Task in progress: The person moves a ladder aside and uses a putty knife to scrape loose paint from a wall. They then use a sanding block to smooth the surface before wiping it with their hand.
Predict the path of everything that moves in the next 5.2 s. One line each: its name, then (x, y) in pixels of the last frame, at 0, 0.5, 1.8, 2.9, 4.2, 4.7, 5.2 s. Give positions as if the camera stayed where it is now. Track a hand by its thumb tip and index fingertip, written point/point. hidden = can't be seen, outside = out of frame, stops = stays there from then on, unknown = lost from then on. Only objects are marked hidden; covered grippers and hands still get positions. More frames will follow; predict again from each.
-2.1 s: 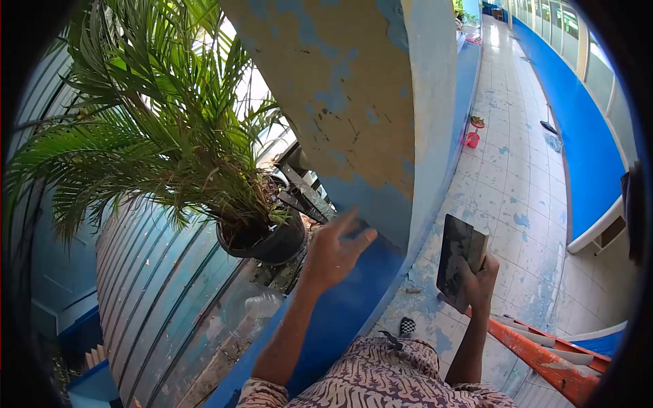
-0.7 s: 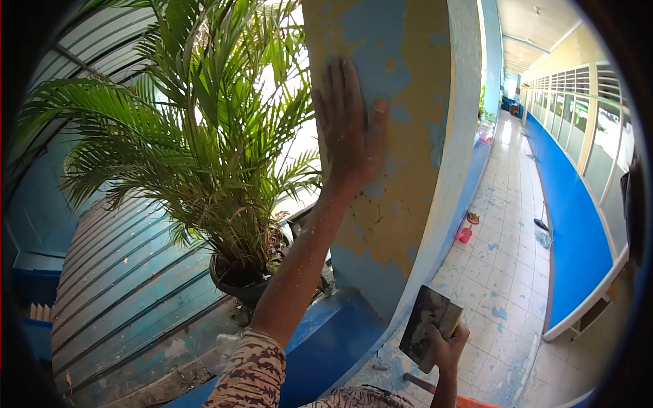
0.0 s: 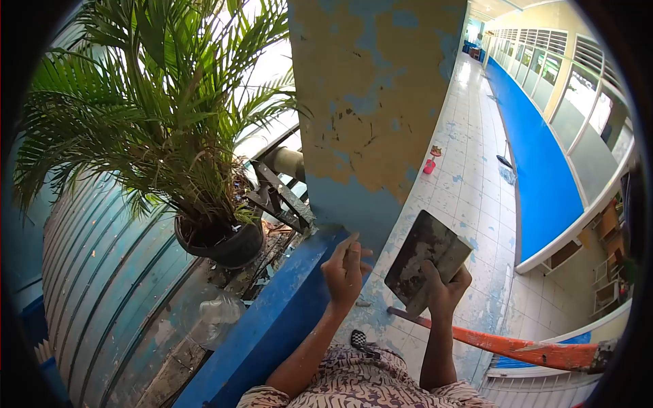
wide metal paint scraper: (426, 261) (407, 260) (410, 273) (403, 247) (388, 232) (387, 233) (373, 222)
left hand: (362, 245)/(359, 232) (390, 274)/(363, 244) (381, 266)/(377, 271) (425, 268)/(391, 231) (410, 251)/(373, 217) (407, 251)/(375, 223) (388, 232)/(366, 215)
right hand: (429, 262)/(433, 256) (408, 263)/(415, 256) (414, 267)/(416, 270) (396, 256)/(397, 238) (379, 240)/(384, 228) (377, 244)/(383, 231) (370, 231)/(372, 217)

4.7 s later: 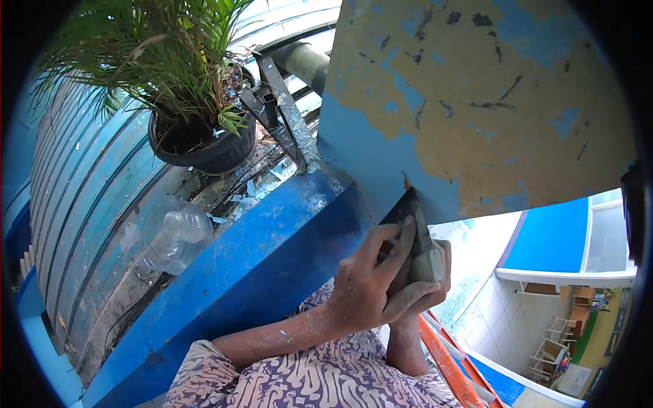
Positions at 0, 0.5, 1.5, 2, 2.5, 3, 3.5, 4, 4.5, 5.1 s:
wide metal paint scraper: (417, 240) (407, 223) (432, 252) (432, 238) (424, 234) (419, 236) (407, 290) (427, 315) (427, 295) (423, 268)
left hand: (433, 283)/(408, 217) (425, 257)/(400, 204) (443, 293)/(425, 228) (446, 290)/(427, 226) (439, 277)/(417, 214) (429, 266)/(408, 209) (395, 233)/(371, 171) (386, 244)/(383, 215) (407, 301)/(403, 259) (404, 312)/(403, 260)
right hand: (396, 247)/(411, 229) (397, 233)/(409, 211) (415, 257)/(424, 246) (421, 253)/(430, 231) (416, 246)/(423, 222) (405, 237)/(416, 214) (411, 284)/(417, 289) (430, 312)/(436, 316) (431, 293)/(436, 299) (423, 271)/(429, 273)

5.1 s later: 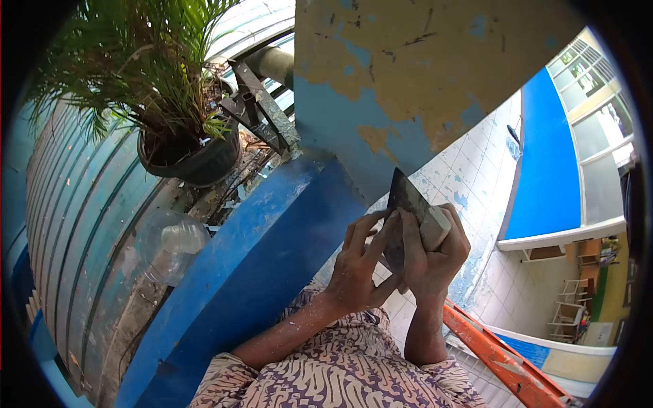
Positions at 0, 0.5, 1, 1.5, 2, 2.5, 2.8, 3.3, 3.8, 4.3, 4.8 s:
wide metal paint scraper: (413, 216) (415, 182) (403, 177) (386, 178) (381, 178) (375, 175) (371, 175) (368, 178) (383, 185) (409, 218) (431, 208)
left hand: (407, 269)/(392, 212) (438, 268)/(427, 206) (429, 255)/(429, 237) (416, 253)/(412, 231) (402, 245)/(405, 228) (398, 246)/(398, 221) (396, 247)/(395, 220) (393, 243)/(397, 229) (395, 253)/(398, 232) (400, 257)/(377, 206) (417, 240)/(407, 188)
right hand: (413, 216)/(419, 218) (409, 184)/(415, 184) (392, 177)/(398, 169) (381, 180)/(385, 168) (370, 176)/(375, 168) (367, 179)/(372, 170) (365, 181)/(370, 170) (367, 186)/(369, 177) (371, 192)/(374, 180) (410, 205)/(419, 209) (424, 214)/(429, 208)

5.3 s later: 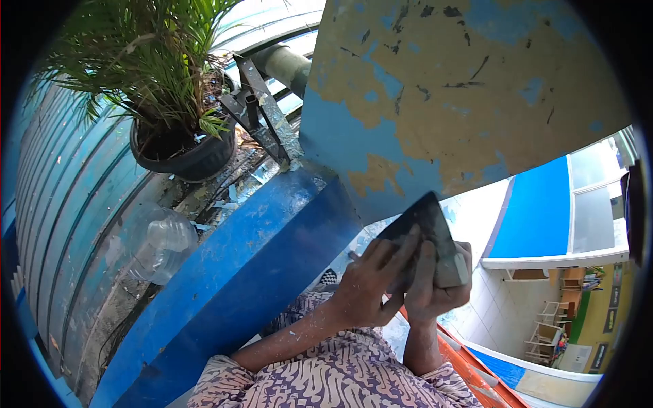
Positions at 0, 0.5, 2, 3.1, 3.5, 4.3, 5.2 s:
wide metal paint scraper: (428, 243) (415, 209) (415, 211) (390, 187) (380, 169) (397, 195) (388, 199)
left hand: (401, 285)/(411, 227) (404, 256)/(401, 203) (408, 243)/(397, 194) (389, 228)/(377, 182) (391, 219)/(372, 179) (414, 254)/(393, 212) (402, 255)/(384, 212)
right hand: (430, 243)/(436, 241) (417, 218)/(426, 217) (411, 215)/(420, 216) (391, 195)/(397, 191) (377, 176)/(385, 168) (377, 194)/(385, 186) (376, 205)/(387, 187)

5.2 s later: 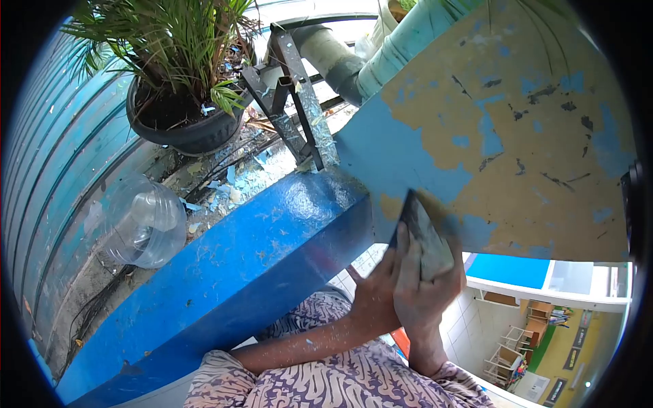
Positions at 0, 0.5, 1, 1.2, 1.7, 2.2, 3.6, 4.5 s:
wide metal paint scraper: (422, 235) (400, 215) (419, 269) (415, 291) (353, 244) (391, 289) (429, 292) (429, 284)
left hand: (418, 287)/(413, 245) (407, 275)/(391, 233) (398, 303)/(403, 254) (382, 310)/(415, 273) (363, 268)/(354, 252) (337, 279)/(346, 252) (451, 324)/(418, 258) (443, 320)/(416, 252)
right hand: (415, 243)/(431, 227) (391, 222)/(403, 211) (406, 282)/(429, 272) (415, 321)/(434, 297) (386, 294)/(426, 278) (430, 299)/(424, 289) (415, 308)/(427, 299) (410, 301)/(424, 289)

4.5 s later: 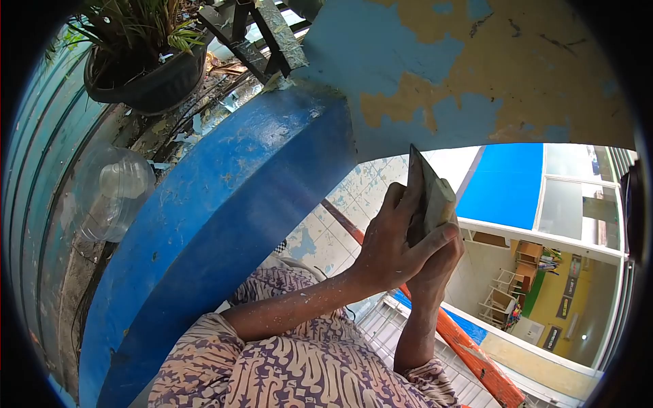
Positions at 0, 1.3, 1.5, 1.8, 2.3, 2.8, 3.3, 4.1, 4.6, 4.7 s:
wide metal paint scraper: (430, 194) (400, 165) (415, 181) (437, 195) (414, 172) (430, 192) (435, 191) (420, 183) (398, 174) (383, 168)
left hand: (455, 234)/(409, 159) (428, 199)/(385, 139) (436, 214)/(393, 149) (454, 234)/(417, 157) (437, 220)/(402, 147) (445, 238)/(418, 157) (458, 235)/(420, 160) (443, 210)/(409, 157) (419, 194)/(402, 167) (412, 193)/(398, 170)
right hand: (410, 219)/(424, 203) (391, 189)/(398, 172) (394, 196)/(408, 175) (422, 212)/(430, 187) (402, 199)/(415, 176) (405, 207)/(420, 194) (417, 210)/(431, 199) (410, 204)/(421, 203) (393, 194)/(397, 187) (385, 194)/(392, 188)

